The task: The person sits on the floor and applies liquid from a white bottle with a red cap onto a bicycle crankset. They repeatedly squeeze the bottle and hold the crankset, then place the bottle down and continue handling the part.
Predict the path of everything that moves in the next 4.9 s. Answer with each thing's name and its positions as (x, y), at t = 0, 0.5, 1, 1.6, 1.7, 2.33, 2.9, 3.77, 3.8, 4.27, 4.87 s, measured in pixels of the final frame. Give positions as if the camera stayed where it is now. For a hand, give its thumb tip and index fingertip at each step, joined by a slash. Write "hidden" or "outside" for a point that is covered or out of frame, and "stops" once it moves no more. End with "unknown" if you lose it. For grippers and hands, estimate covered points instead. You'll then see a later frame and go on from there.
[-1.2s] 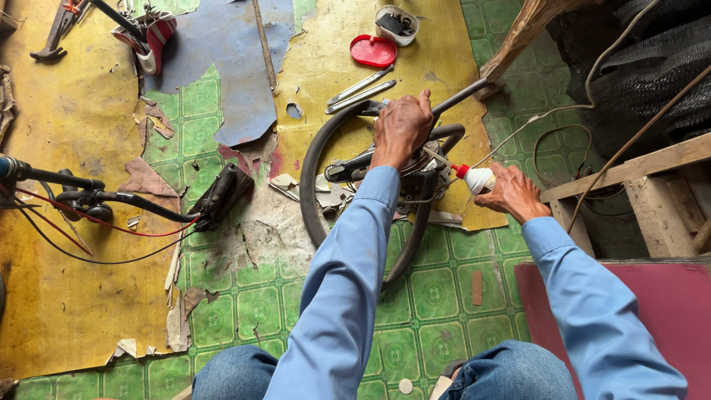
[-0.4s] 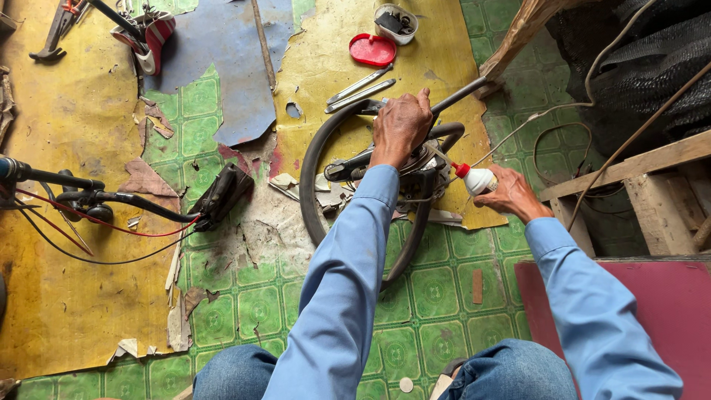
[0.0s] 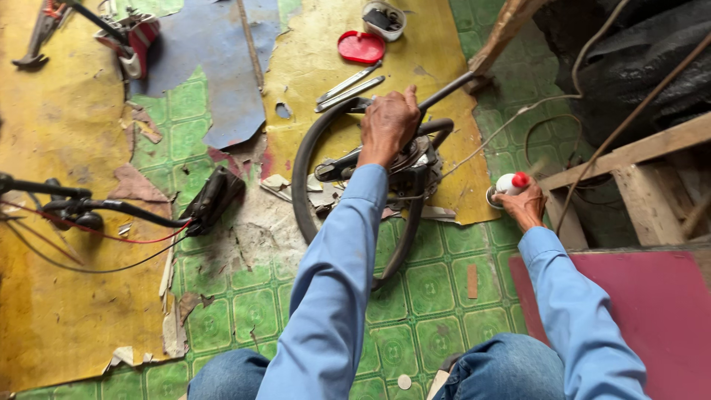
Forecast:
right hand: (492, 196)/(516, 182) (499, 192)/(519, 193) (477, 84)/(472, 88) (460, 63)/(456, 69) stops

